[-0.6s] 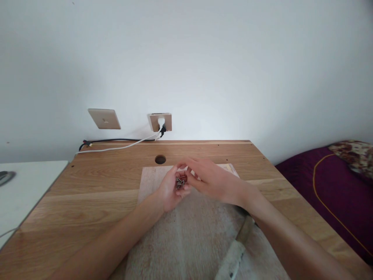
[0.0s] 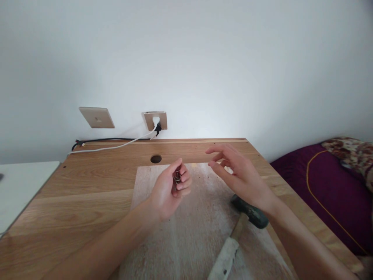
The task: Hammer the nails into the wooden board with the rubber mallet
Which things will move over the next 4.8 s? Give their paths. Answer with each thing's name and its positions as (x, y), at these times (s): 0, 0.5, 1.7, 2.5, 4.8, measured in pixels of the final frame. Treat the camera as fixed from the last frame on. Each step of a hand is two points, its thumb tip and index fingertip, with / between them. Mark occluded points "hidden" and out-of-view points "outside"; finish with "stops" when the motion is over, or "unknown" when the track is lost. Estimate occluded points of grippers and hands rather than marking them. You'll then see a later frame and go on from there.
bunch of metal nails: (177, 177) (188, 197) hidden hidden (191, 207)
left hand: (187, 165)/(182, 179) (196, 175)/(190, 192) (203, 206)/(196, 205) (202, 208)/(197, 206) (149, 219)/(156, 211)
right hand: (211, 162)/(205, 156) (212, 166)/(206, 161) (238, 189)/(232, 183) (236, 191)/(231, 184) (243, 254)/(227, 236)

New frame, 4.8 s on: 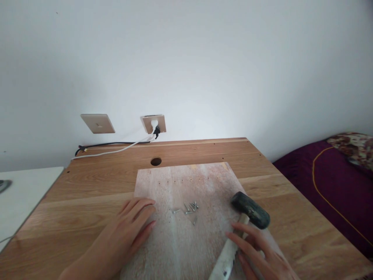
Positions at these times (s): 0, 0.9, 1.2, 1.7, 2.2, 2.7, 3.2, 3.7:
wooden board: (191, 224) (191, 224) (191, 224) (191, 224) (196, 222) (255, 210) (263, 212) (219, 211)
rubber mallet: (239, 229) (233, 225) (228, 220) (224, 216) (290, 202) stops
left hand: (150, 220)/(157, 212) (151, 228)/(158, 214) (152, 227)/(157, 215) (138, 239)/(143, 215) (128, 265)/(141, 229) (198, 248)/(208, 215) (236, 256)/(240, 221) (177, 234)/(184, 216)
right hand: (245, 255)/(228, 238) (228, 256)/(224, 233) (223, 250)/(218, 227) (233, 238)/(227, 221) (255, 236)/(250, 216) (301, 209)/(299, 202) (323, 215)/(321, 215) (303, 229)/(278, 215)

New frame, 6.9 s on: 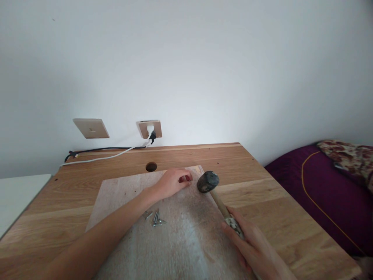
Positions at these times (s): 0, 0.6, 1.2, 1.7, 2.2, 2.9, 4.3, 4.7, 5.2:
rubber mallet: (224, 212) (219, 215) (223, 223) (223, 223) (221, 223) (205, 205) (209, 228) (209, 227) (197, 205)
left hand: (189, 183)/(190, 183) (170, 193)/(177, 192) (167, 198)/(170, 204) (177, 182)/(185, 185) (178, 183)/(184, 184) (175, 183)/(183, 172) (167, 184)/(172, 184) (169, 185)/(172, 186) (161, 187)/(168, 180)
right hand: (221, 220)/(215, 208) (218, 229)/(213, 212) (225, 242)/(221, 223) (224, 237)/(219, 222) (222, 234)/(215, 222) (202, 214)/(199, 204) (209, 244)/(203, 224) (208, 241)/(206, 222) (194, 218)/(191, 203)

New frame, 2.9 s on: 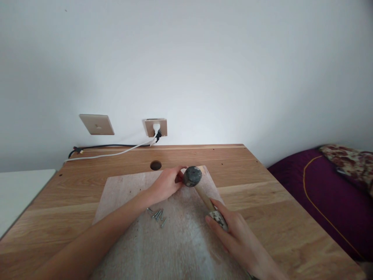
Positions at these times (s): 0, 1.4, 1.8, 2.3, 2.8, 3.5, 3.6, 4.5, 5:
rubber mallet: (209, 205) (214, 229) (214, 227) (200, 206) (210, 215) (208, 228) (208, 227) (199, 208) (191, 207)
left hand: (180, 183)/(188, 172) (172, 183)/(178, 184) (174, 185)/(177, 185) (167, 186)/(174, 179) (160, 224)/(162, 228) (164, 184)/(167, 186) (164, 184)/(168, 186) (165, 186)/(168, 180) (162, 186)/(167, 174)
right hand: (209, 215)/(205, 204) (216, 245)/(208, 225) (216, 242)/(211, 223) (201, 219)/(197, 203) (211, 230)/(207, 211) (211, 247)/(205, 223) (211, 246)/(206, 222) (197, 221)/(191, 206) (191, 220)/(187, 204)

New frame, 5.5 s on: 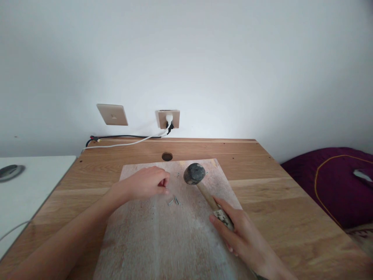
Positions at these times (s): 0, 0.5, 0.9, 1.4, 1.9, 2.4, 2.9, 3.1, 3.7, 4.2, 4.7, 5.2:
rubber mallet: (213, 204) (209, 201) (207, 199) (197, 192) (199, 195) (205, 199) (204, 198) (204, 197) (202, 198) (198, 197) (189, 197) (209, 196)
metal nail: (167, 191) (172, 173) (171, 174) (169, 175) stops
left hand: (166, 191)/(162, 190) (167, 174)/(171, 177) (167, 176)/(171, 179) (169, 176)/(171, 168) (166, 180)/(169, 174) (170, 215)/(169, 216) (169, 213)/(168, 214) (160, 187)/(166, 188) (160, 176)/(164, 178) (162, 177)/(163, 179) (160, 178)/(163, 164) (180, 216)/(180, 212)
right hand: (211, 215)/(206, 200) (209, 211)/(202, 198) (204, 208)/(198, 195) (196, 203)/(192, 190) (198, 208)/(195, 192) (204, 209)/(201, 193) (203, 208)/(199, 193) (203, 209)/(199, 194) (200, 209)/(198, 193) (194, 207)/(191, 194) (187, 209)/(184, 194) (204, 206)/(202, 191)

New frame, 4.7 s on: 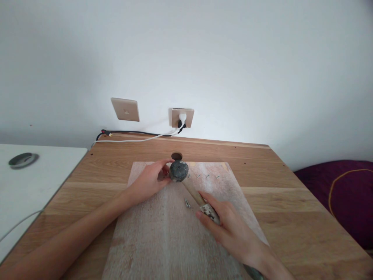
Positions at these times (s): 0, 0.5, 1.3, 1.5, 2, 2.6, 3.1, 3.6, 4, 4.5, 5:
rubber mallet: (200, 201) (222, 201) (212, 204) (212, 204) (197, 201) (202, 200) (212, 199) (194, 199) (183, 196) (204, 212) hidden
metal nail: hidden hidden (182, 199) (182, 199) (182, 199) (182, 199) (169, 187) (157, 176) (154, 177) stops
left hand: (170, 177)/(173, 164) (190, 220)/(190, 215) (162, 176)/(166, 177) (161, 176)/(165, 178) (162, 177)/(166, 173) (166, 181)/(170, 174) (177, 203)/(183, 202) (154, 177)/(158, 178) (151, 178)/(157, 168) (156, 180)/(156, 165) (135, 174)/(141, 157)
right hand: (199, 213)/(194, 196) (217, 213)/(213, 195) (209, 216)/(204, 202) (209, 216)/(204, 203) (194, 213)/(191, 196) (199, 211)/(194, 197) (207, 210)/(203, 195) (190, 211)/(186, 197) (182, 209)/(175, 196) (200, 221)/(191, 214) unknown

